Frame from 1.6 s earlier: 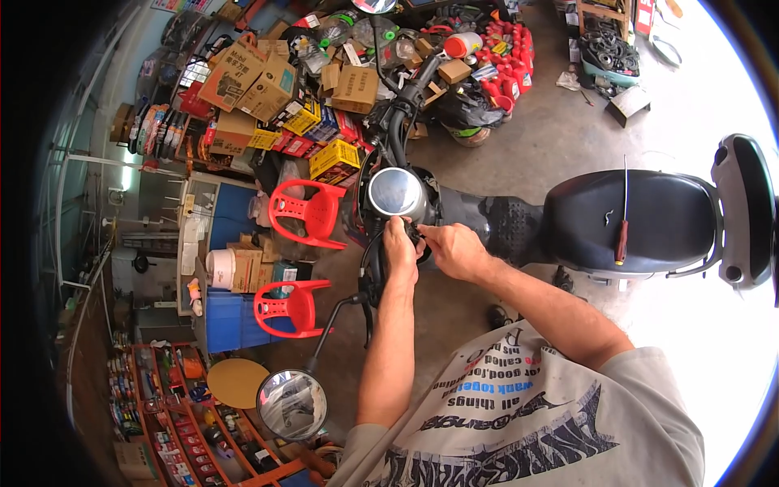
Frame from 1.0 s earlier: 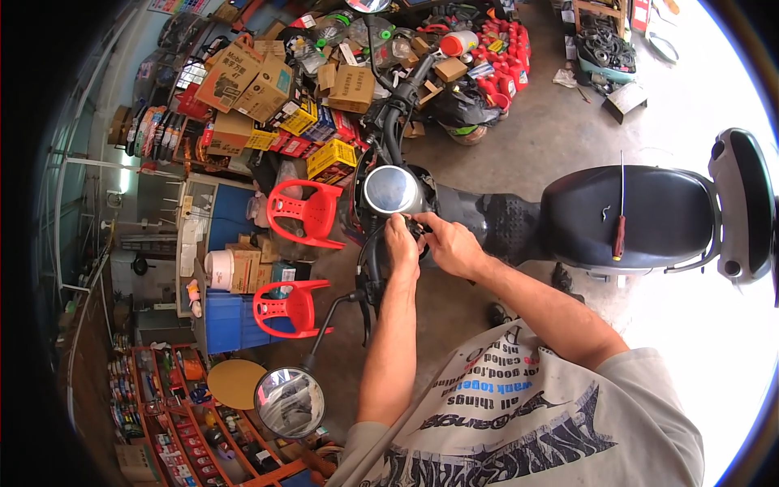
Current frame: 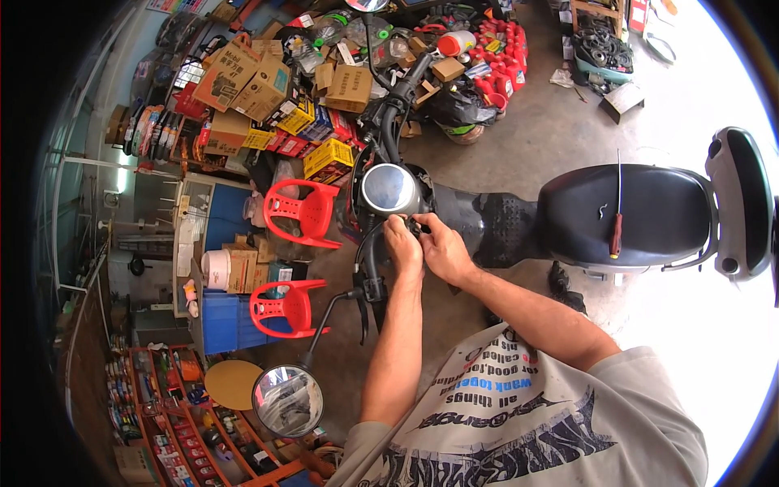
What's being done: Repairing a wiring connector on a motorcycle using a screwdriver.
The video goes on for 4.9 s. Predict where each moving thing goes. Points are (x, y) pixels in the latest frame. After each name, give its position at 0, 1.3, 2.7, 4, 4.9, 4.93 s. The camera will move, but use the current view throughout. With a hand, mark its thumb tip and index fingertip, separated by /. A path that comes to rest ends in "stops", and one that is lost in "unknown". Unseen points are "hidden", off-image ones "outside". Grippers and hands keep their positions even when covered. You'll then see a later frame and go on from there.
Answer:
left hand: (391, 217)/(406, 217) (401, 208)/(407, 208) (402, 212)/(409, 213) (403, 211)/(408, 212) stops

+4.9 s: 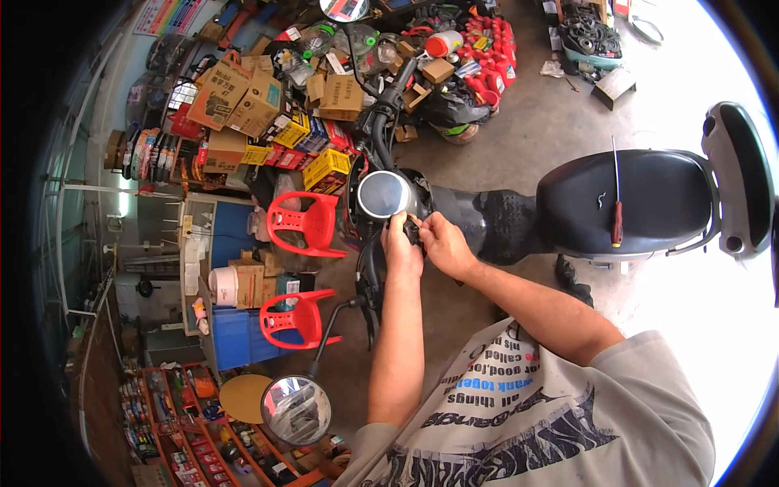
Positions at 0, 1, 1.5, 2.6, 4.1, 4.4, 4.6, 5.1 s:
small black wiring connector: (411, 230) (412, 226) (393, 224) (393, 228) (399, 228) stops
small thin metal screwdriver: (416, 220) (429, 198) (429, 195) (407, 217) (404, 214) (403, 215) (402, 215) hidden
left hand: (399, 212)/(404, 215) (401, 203)/(410, 207) (377, 205)/(391, 210) (377, 209)/(390, 212) (396, 209)/(398, 212) stops
right hand: (423, 232)/(428, 230) (421, 217)/(426, 220) (430, 200)/(431, 207) (419, 223)/(415, 218) (420, 232)/(418, 225) (419, 234)/(416, 227) (418, 236)/(416, 227) (413, 241)/(416, 231)

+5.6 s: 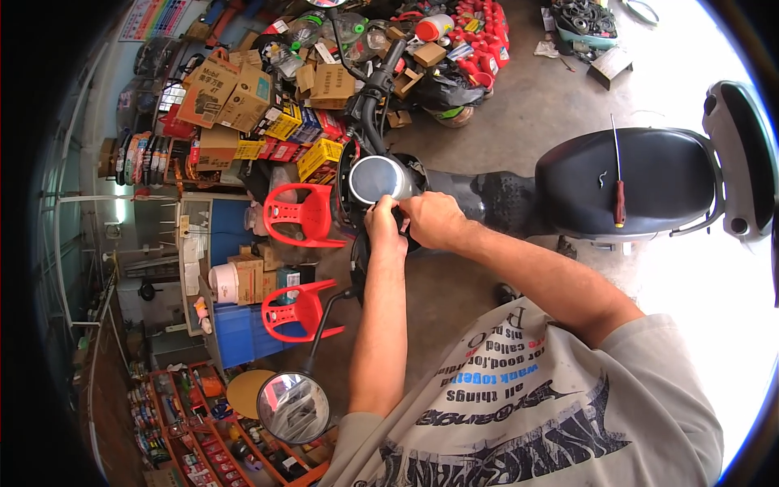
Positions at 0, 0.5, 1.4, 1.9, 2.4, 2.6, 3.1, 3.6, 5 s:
left hand: (393, 197)/(396, 202) (394, 199)/(398, 203) (390, 196)/(396, 201) (384, 194)/(394, 198) (378, 193)/(391, 197) stops

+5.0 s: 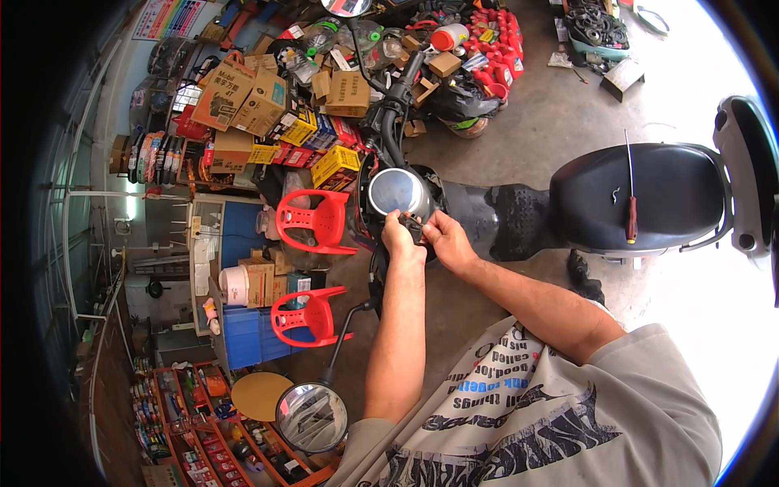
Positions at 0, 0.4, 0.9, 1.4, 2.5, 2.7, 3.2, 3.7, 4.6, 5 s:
right hand: (424, 228)/(427, 232) (425, 227)/(428, 233) (424, 228)/(427, 234) (435, 228)/(440, 229) (431, 227)/(428, 225) (433, 227)/(429, 224) (435, 228)/(432, 225) (439, 236)/(432, 233) (432, 241)/(432, 237) (431, 241)/(431, 235)

